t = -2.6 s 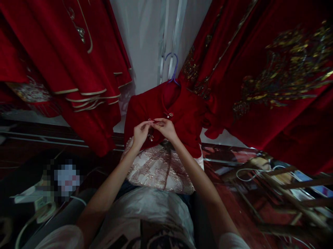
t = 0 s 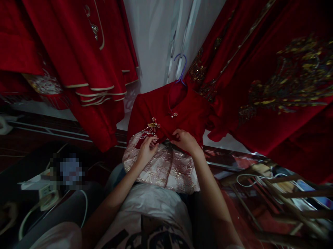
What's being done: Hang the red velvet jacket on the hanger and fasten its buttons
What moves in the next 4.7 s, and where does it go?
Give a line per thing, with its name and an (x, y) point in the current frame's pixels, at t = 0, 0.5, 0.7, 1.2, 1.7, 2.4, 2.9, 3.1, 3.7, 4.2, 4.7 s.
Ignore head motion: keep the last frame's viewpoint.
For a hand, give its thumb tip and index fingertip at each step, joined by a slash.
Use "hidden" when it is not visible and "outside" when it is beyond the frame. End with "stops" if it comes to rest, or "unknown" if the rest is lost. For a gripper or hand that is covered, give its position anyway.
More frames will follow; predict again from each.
right hand: (173, 142)/(173, 137) (165, 139)/(165, 137) (161, 139)/(160, 137) (163, 138)/(162, 136) (161, 137)/(161, 135) (167, 136)/(167, 133) (169, 134)/(169, 131) (171, 133)/(169, 130) (170, 134)/(168, 133) (169, 139)/(167, 137) (170, 138)/(168, 137)

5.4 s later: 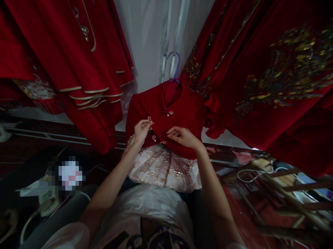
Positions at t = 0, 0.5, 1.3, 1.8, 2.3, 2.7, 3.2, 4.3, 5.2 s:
red velvet jacket: (166, 116) (168, 117) (169, 121) (169, 120) (164, 103) (138, 131) (137, 135) (157, 123) (138, 135)
pink brocade dress: (163, 167) (163, 167) (163, 167) (163, 167) (163, 167) (165, 150) (165, 152) (167, 159) (167, 154)
left hand: (152, 122)/(149, 122) (169, 115)/(170, 109) (172, 114)/(173, 113) unknown
right hand: (169, 137)/(167, 135) (171, 135)/(169, 134) (175, 129)/(174, 127) (168, 102)/(180, 101) (202, 92)/(205, 99) (204, 96)/(206, 105) (212, 120)/(211, 121) (214, 136)/(221, 136) (199, 99)/(197, 95)

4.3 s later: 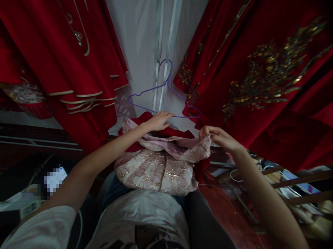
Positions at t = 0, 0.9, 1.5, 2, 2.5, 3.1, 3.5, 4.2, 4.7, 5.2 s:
red velvet jacket: (151, 126) (132, 138) (132, 138) (132, 138) (132, 138) (132, 138) (133, 136) (130, 125) (150, 118) (150, 118)
pink brocade dress: (161, 162) (162, 156) (161, 156) (160, 153) (160, 152) (161, 153) (161, 152) (162, 152) (164, 158) (156, 170)
left hand: (170, 124)/(176, 116) (175, 124)/(182, 119) (128, 115)/(122, 106) (129, 115)/(129, 114) (126, 108)/(127, 108) (137, 99)/(139, 97) (135, 127)/(135, 120) (126, 84)/(128, 89) (151, 85)/(152, 93) (153, 92)/(149, 96)
right hand: (205, 137)/(211, 137) (191, 103)/(189, 99) (193, 100)/(192, 98) (192, 95)/(194, 96) (191, 97)/(193, 97) (193, 101)/(191, 103) (194, 102)/(195, 109) (195, 102)/(197, 108) (189, 100)/(194, 110) (181, 110)/(184, 107)

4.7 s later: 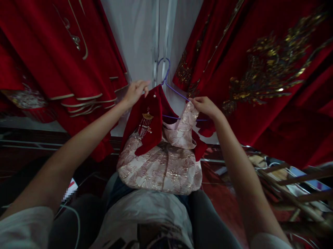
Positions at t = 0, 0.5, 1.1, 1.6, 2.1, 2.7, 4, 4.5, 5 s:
red velvet jacket: (148, 119) (150, 119) (157, 115) (159, 121) (159, 122) (157, 121) (157, 121) (158, 121) (160, 120)
pink brocade dress: (164, 158) (158, 171) stops
left hand: (150, 85)/(151, 93) (152, 92)/(149, 96) (152, 94)/(147, 96) (153, 96)/(147, 95) (164, 103)/(158, 89) (157, 120)/(158, 117) (159, 121)/(158, 121) (158, 121)/(158, 122) (163, 125)/(164, 119)
right hand: (188, 98)/(194, 108) (182, 109)/(184, 106) (218, 108)/(219, 102) (169, 116)/(168, 111) (163, 124)/(164, 118) (161, 121)/(165, 115) (162, 117)/(162, 113) (162, 119)/(161, 113) (163, 118)/(165, 113)

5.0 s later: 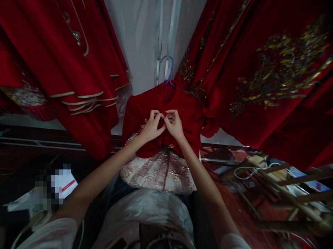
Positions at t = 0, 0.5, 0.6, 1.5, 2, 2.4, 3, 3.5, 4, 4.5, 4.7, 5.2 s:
left hand: (165, 125)/(166, 119) (163, 126)/(163, 123) (163, 126)/(164, 122) (150, 126)/(146, 122) (147, 126)/(145, 122) (145, 123)/(146, 122) (148, 124)/(147, 121) (149, 124)/(149, 121) (149, 124)/(148, 121) (147, 125)/(147, 122) (147, 133)/(147, 131) (154, 140)/(156, 138)
right hand: (165, 118)/(167, 113) (158, 141)/(163, 122) (159, 140)/(163, 123) (161, 131)/(163, 126) (151, 125)/(151, 121) (151, 125)/(150, 121) (151, 123)/(150, 120) (151, 123)/(149, 119) (152, 122)/(149, 119) (153, 123)/(151, 120) (164, 132)/(161, 131) (164, 144)/(164, 142)

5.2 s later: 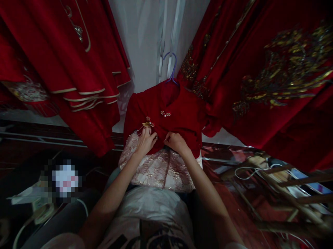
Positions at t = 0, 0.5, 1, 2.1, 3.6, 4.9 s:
left hand: (156, 138)/(157, 136) (156, 141)/(156, 138) (155, 142)/(156, 138) (157, 143)/(157, 142) (151, 124)/(150, 123) (168, 113)/(166, 112)
right hand: (166, 143)/(166, 140) (161, 141)/(162, 139) (159, 140)/(161, 139) (162, 143)/(162, 141) (166, 150)/(167, 145) (173, 108)/(172, 103)

